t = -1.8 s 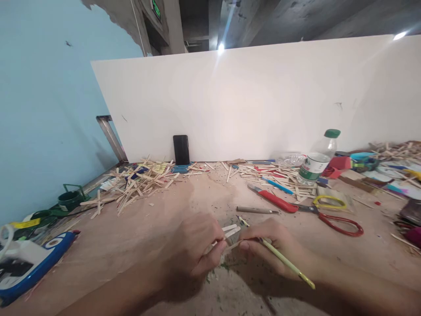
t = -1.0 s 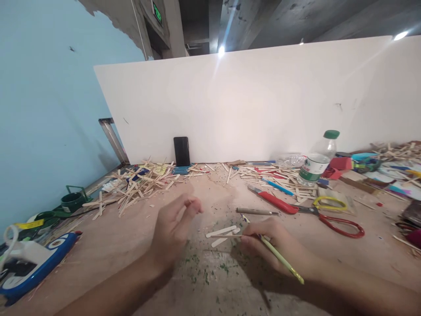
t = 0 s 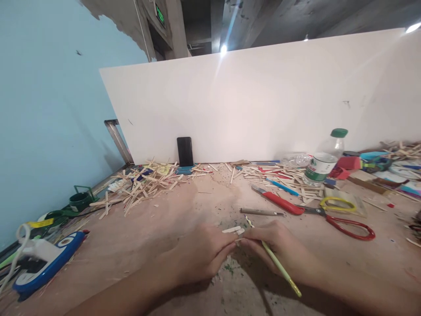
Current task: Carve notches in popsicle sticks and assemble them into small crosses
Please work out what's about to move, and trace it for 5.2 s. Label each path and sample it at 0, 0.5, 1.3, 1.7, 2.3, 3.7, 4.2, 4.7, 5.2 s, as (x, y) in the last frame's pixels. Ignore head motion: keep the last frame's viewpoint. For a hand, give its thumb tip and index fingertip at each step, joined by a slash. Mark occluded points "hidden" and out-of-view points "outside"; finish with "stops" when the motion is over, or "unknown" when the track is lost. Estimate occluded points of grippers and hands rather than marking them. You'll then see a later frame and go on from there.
yellow-green pencil: (273, 256) (273, 255) (300, 190) (298, 195) (282, 214) (270, 251) (274, 246) (283, 206) (302, 196)
wooden popsicle stick: (229, 230) (229, 230) (229, 230) (229, 230) (233, 230) (239, 230) stops
wooden popsicle stick: hidden hidden hidden hidden (249, 224) (238, 240) (245, 241) hidden hidden
left hand: (237, 245)/(236, 255) (235, 244)/(231, 256) (212, 211)/(215, 204) (215, 216)/(216, 222) (225, 237)/(229, 241) (225, 238)/(226, 244) (224, 237)/(227, 242) (224, 237)/(228, 242) (225, 237)/(235, 239)
right hand: (241, 241)/(248, 258) (240, 238)/(248, 258) (284, 189)/(286, 183) (288, 193)/(290, 186) (254, 215)/(252, 215) (253, 246)/(246, 249) (259, 246)/(253, 247) (267, 203)/(267, 196) (296, 198)/(298, 191)

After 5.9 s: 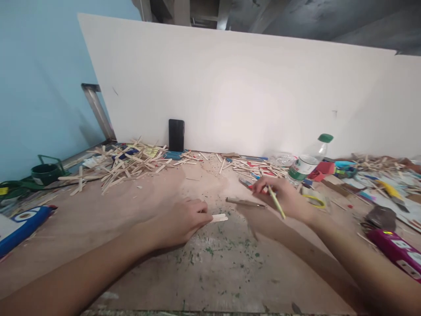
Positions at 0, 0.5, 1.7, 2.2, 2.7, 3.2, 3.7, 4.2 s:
yellow-green pencil: (275, 200) (255, 239) (245, 244) (244, 241) (245, 238) (250, 228) (246, 236) (248, 231)
wooden popsicle stick: (216, 216) (215, 217) (210, 216) (210, 217) (207, 217) (212, 217) stops
wooden popsicle stick: (218, 219) (216, 220) (208, 221) (209, 220) (208, 221) (211, 221) stops
wooden popsicle stick: hidden (208, 232) (208, 224) (208, 225) (209, 224) stops
left hand: (207, 222)/(208, 227) (206, 221)/(206, 225) (201, 214)/(201, 219) (203, 219)/(206, 222) (200, 211)/(202, 215) (203, 219)/(206, 221) (202, 225)/(203, 235) (203, 220)/(205, 224)
right hand: (250, 196)/(252, 194) (231, 234)/(228, 237) (228, 235)/(215, 234) (226, 235)/(215, 232) (228, 232)/(215, 228) (231, 220)/(226, 219) (229, 227)/(220, 229) (232, 222)/(224, 224)

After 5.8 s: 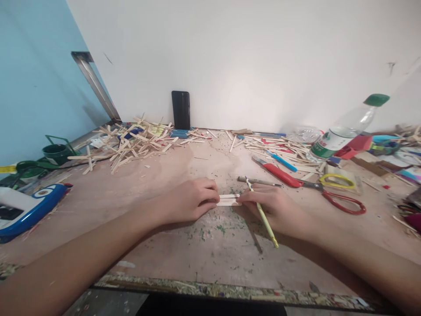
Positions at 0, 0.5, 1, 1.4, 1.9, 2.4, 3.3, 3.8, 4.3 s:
yellow-green pencil: (262, 214) (261, 212) (257, 211) (257, 211) (256, 210) (256, 209) (254, 208) stops

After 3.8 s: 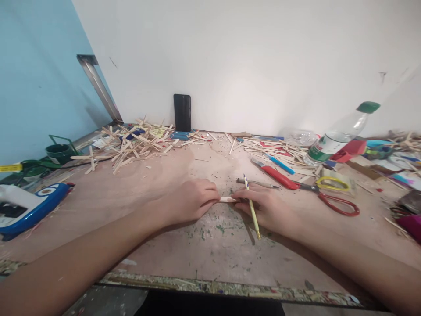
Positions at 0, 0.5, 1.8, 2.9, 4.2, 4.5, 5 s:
left hand: (216, 200)/(217, 206) (217, 200)/(220, 204) (219, 202)/(222, 204) (218, 201)/(221, 205) (218, 204)/(216, 208) (218, 202)/(220, 207) (219, 200)/(229, 197)

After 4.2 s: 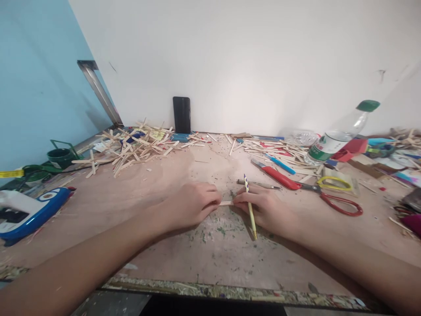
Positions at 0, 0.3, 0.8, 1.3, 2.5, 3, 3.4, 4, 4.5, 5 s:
yellow-green pencil: (251, 209) (251, 209) (260, 209) (268, 210) (281, 211) (270, 214) (291, 212) (306, 212) (307, 212) (273, 225)
wooden popsicle stick: (226, 203) (226, 203) (229, 200) (232, 197) (235, 198) (232, 199) (236, 184) (252, 174) (252, 173) (233, 207)
wooden popsicle stick: hidden hidden hidden hidden hidden hidden (234, 187) (246, 182) (247, 180) hidden
wooden popsicle stick: hidden hidden hidden hidden hidden hidden (233, 192) (245, 192) (245, 191) hidden
left hand: (218, 206)/(217, 210) (219, 204)/(220, 209) (220, 202)/(229, 198) (224, 198)/(223, 202) (227, 194)/(235, 196) (225, 198)/(230, 208) (211, 167)/(217, 172) (216, 177)/(216, 189) (216, 179)/(214, 192) (216, 177)/(208, 195)
right hand: (234, 207)/(234, 209) (235, 207)/(234, 209) (237, 199)/(236, 201) (242, 202)/(240, 198) (244, 200)/(252, 224) (240, 199)/(252, 217) (254, 190)/(269, 217) (264, 183)/(276, 212) (265, 180)/(277, 210) (248, 213)/(265, 224)

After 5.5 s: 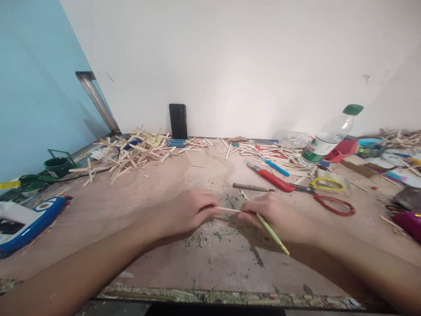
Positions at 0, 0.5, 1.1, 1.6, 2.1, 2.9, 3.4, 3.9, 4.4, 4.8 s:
yellow-green pencil: (266, 225) (277, 220) (267, 221) (290, 199) (277, 217) (276, 212) (273, 210) (270, 209) (280, 200) (262, 217)
wooden popsicle stick: (228, 210) (231, 207) (230, 204) (246, 176) (230, 185) (234, 189) (235, 184) (235, 180) (226, 181) (226, 181)
wooden popsicle stick: hidden hidden hidden (243, 182) (227, 189) (233, 201) (232, 197) (232, 194) (229, 209) (229, 209)
wooden popsicle stick: hidden hidden hidden (241, 187) (226, 193) (232, 204) (229, 208) (226, 213) (226, 213) (225, 201)
left hand: (221, 209)/(216, 217) (225, 203)/(213, 216) (202, 167)/(202, 184) (204, 173)/(202, 189) (207, 175)/(207, 189) (206, 175)/(204, 190) (203, 172)/(202, 189) (205, 175)/(203, 190) (202, 172)/(200, 189) (213, 204)/(217, 208)
right hand: (237, 213)/(251, 224) (243, 207)/(255, 223) (253, 203)/(253, 213) (257, 177)/(269, 202) (248, 196)/(257, 210) (248, 189)/(262, 211) unknown

